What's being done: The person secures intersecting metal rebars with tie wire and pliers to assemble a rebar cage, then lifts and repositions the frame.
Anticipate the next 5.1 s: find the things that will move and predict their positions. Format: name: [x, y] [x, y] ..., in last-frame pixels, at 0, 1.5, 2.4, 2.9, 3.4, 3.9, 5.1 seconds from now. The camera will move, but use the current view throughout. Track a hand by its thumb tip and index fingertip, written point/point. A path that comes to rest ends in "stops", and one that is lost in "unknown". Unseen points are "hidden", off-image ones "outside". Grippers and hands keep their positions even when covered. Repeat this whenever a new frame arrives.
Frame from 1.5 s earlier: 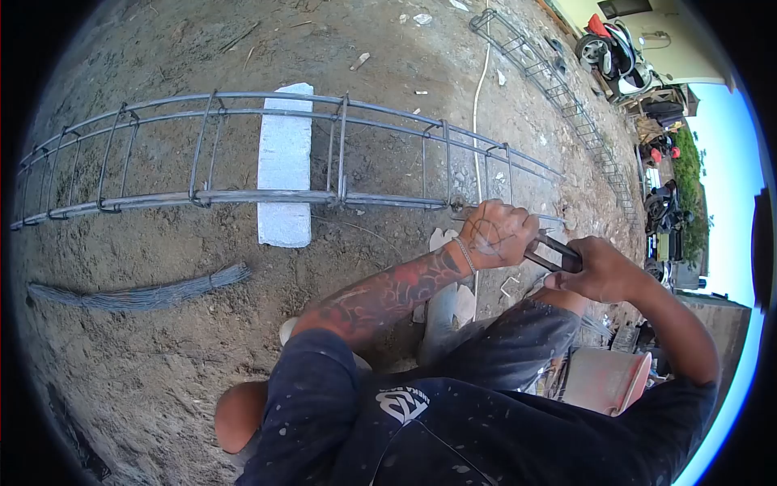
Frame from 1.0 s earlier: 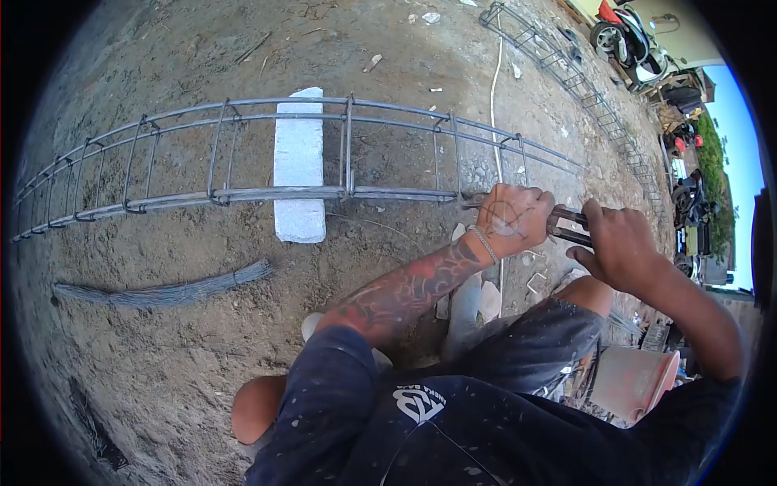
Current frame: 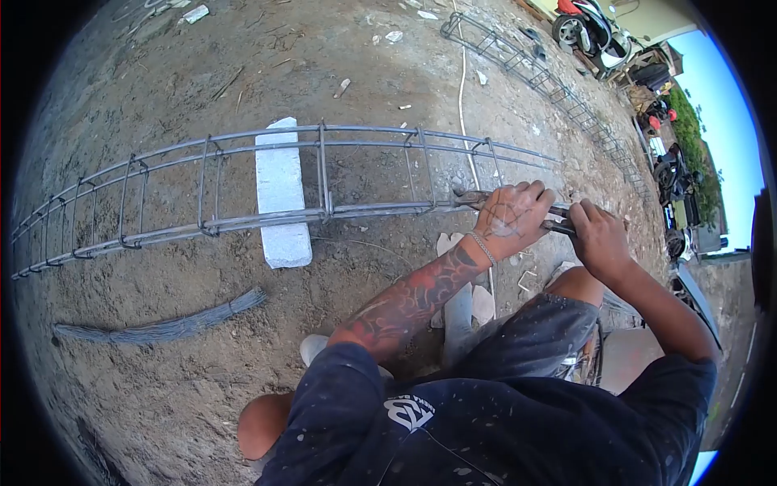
long-handled steel pliers: [534, 211] [532, 183] [529, 176] stops
short piece of tie wire: hidden [503, 126] [580, 125] [506, 24] outside [434, 47] [415, 137]
left hand: [545, 226]/[544, 204] [505, 110]/[492, 103] [597, 145]/[579, 110] [501, 12]/[498, 21] [424, 41]/[410, 81] [450, 116]/[443, 158] [416, 124]/[404, 131]
right hand: [575, 228]/[575, 218] [547, 217]/[541, 217] [603, 126]/[588, 123] [536, 28]/[527, 39] outside [436, 57]/[419, 67] [429, 157]/[420, 161]

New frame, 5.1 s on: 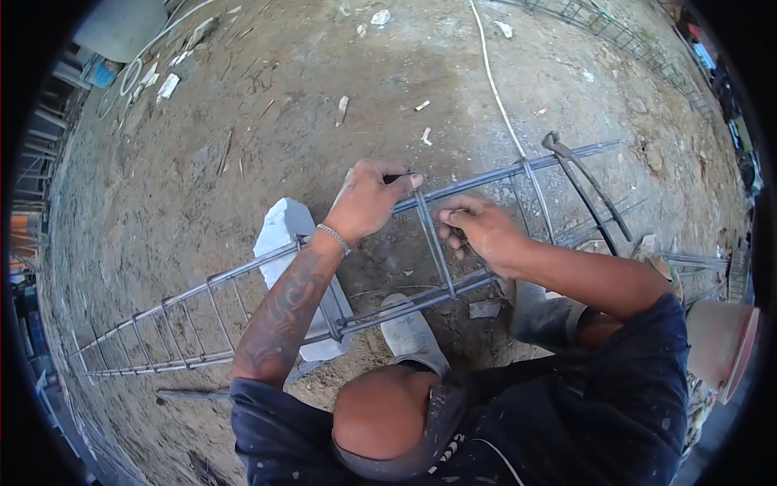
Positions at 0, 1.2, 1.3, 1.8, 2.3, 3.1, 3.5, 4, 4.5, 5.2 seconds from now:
left hand: [413, 180]/[404, 184] [413, 215]/[389, 203] [408, 210]/[386, 203] [412, 192]/[410, 208] [414, 198]/[410, 212] [410, 189]/[405, 196] [410, 188]/[406, 186] [413, 190]/[407, 185] [413, 187]/[409, 182] [413, 198]/[405, 187]
right hand: [443, 214]/[436, 218] [422, 184]/[433, 220] [421, 184]/[431, 217] [424, 189]/[429, 217] [439, 203]/[434, 205] [428, 211]/[424, 217] [411, 202]/[425, 221] [447, 248]/[446, 224] [466, 209]/[467, 203] [393, 162]/[395, 161]

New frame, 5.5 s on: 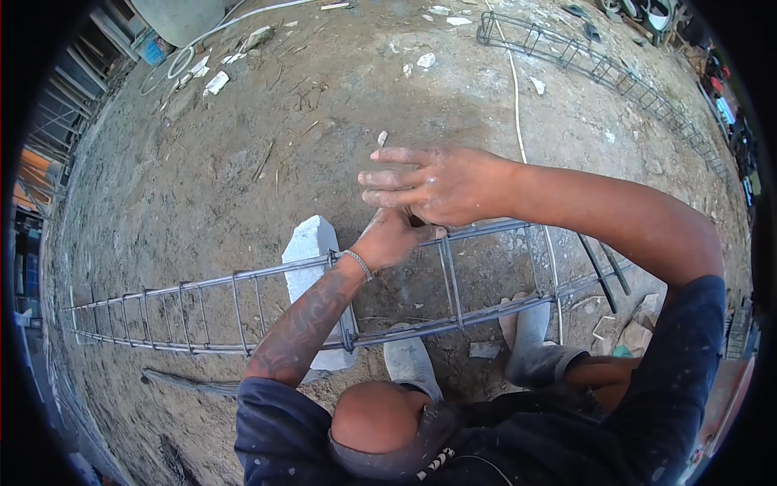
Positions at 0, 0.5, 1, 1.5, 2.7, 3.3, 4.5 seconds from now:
long-handled steel pliers: [597, 255] [597, 255] [597, 255] [589, 229] [486, 167] [476, 179] [471, 140]
left hand: [441, 235]/[431, 209] [438, 231]/[426, 224] [442, 234]/[431, 235] [416, 300]/[399, 273] [529, 162]/[502, 153] [516, 199]/[495, 158] [501, 150]/[475, 145]
right hand: [433, 217]/[435, 210] [441, 217]/[427, 209] [615, 221]/[617, 201] [606, 261]/[611, 254] [537, 147]/[535, 138] [518, 154]/[510, 139] [461, 37]/[459, 38]

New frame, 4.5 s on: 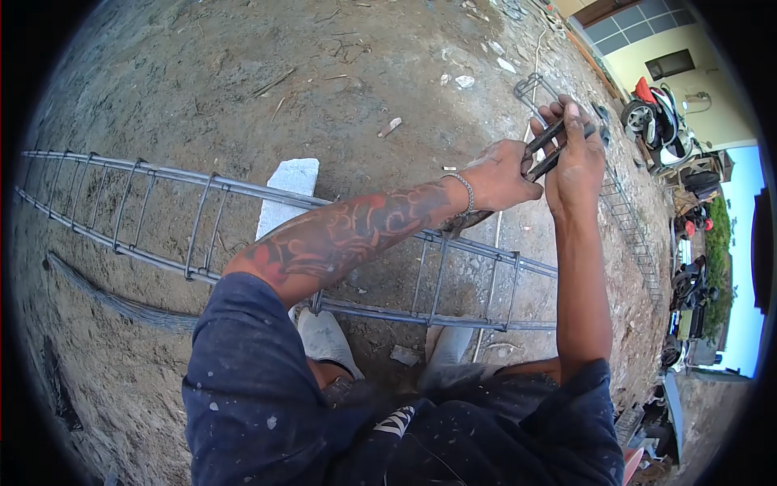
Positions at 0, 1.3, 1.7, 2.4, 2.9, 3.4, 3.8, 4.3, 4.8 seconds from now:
long-handled steel pliers: [524, 173] [517, 171] [539, 183] [531, 187] [551, 201] [545, 196] [537, 203] [525, 189] [493, 158]
left hand: [535, 192]/[516, 177] [547, 190]/[527, 194] [541, 191]/[519, 195] [526, 209]/[503, 210] [507, 164]/[487, 194] [509, 199]/[490, 215] [508, 203]/[495, 215] [507, 222]/[487, 196] [512, 150]/[500, 166]
right hand: [574, 105]/[560, 100] [592, 89]/[569, 113] [594, 119]/[590, 144] [581, 122]/[566, 146] [604, 144]/[562, 133] [618, 159]/[578, 121] [631, 181]/[601, 140] [633, 159]/[566, 141] [534, 79]/[522, 90]

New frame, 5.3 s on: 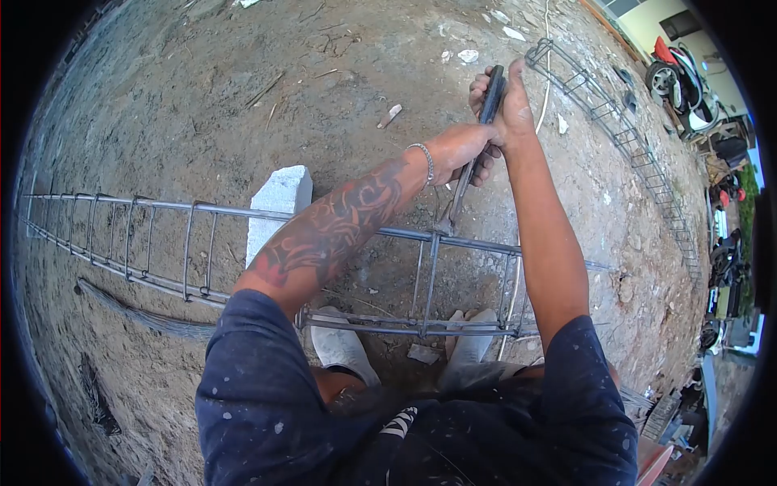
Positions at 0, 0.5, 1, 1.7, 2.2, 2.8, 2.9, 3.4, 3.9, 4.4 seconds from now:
long-handled steel pliers: [475, 148] [513, 154] [500, 157] [540, 167] [514, 159] [512, 158] [528, 145] [598, 210] [604, 415] [570, 449]
long rebar cage: [249, 259] [249, 259] [249, 259] [249, 259] [249, 259] [249, 259] [249, 259] [247, 269] [253, 271] [264, 275]
left hand: [497, 143]/[496, 152] [517, 173]/[515, 181] [523, 177]/[509, 185] [537, 177]/[508, 178] [521, 157]/[501, 160] [516, 174]/[471, 146] [503, 147]/[459, 125] [433, 283]/[408, 284] [346, 288]/[309, 275] [328, 279]/[321, 284]
right hand: [502, 60]/[486, 71] [587, 75]/[552, 71] [547, 70]/[529, 76] [589, 79]/[561, 90] [521, 47]/[504, 55] [576, 61]/[537, 32] [611, 70]/[574, 42] [661, 141]/[637, 121] [664, 331]/[643, 323] [633, 361]/[610, 358]

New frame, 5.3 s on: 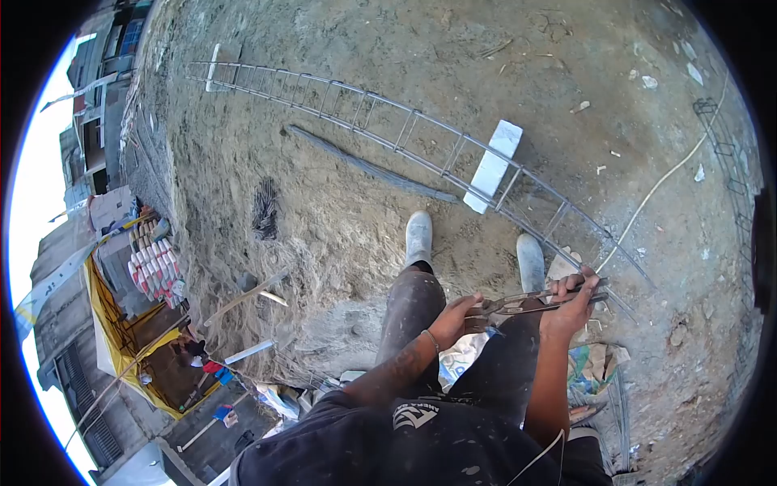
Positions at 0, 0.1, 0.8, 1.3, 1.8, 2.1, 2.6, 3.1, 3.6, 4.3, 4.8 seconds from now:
long-handled steel pliers: [534, 304] [528, 293] [482, 207] [514, 173] [540, 199] [553, 192] [525, 185] stops
short piece of tie wire: hidden hidden [417, 206] [456, 174] [431, 151] [431, 159] [442, 173] [440, 169] [458, 168] [474, 170] [483, 163]
long rebar cage: [459, 158] [459, 158] [459, 158] [459, 158] [459, 158] [459, 158] [459, 158] [459, 158] [459, 158] [432, 123] [428, 116]
left hand: [475, 293]/[483, 300] [442, 288]/[465, 305] [418, 209]/[420, 211] [451, 178]/[457, 175] [428, 153]/[438, 153] [427, 160]/[437, 162] [437, 177]/[438, 175] [438, 170]/[435, 174] [417, 155]/[406, 140] [447, 193]/[456, 193] [453, 172]/[458, 177]
right hand: [593, 278]/[580, 266] [582, 277]/[570, 267] [505, 197]/[515, 190] [544, 176]/[540, 163] [573, 188]/[566, 179] [573, 172]/[573, 174] [447, 163]/[447, 163] [445, 168]/[450, 160] [462, 163]/[462, 166] [475, 169]/[470, 173] [485, 163]/[482, 166]

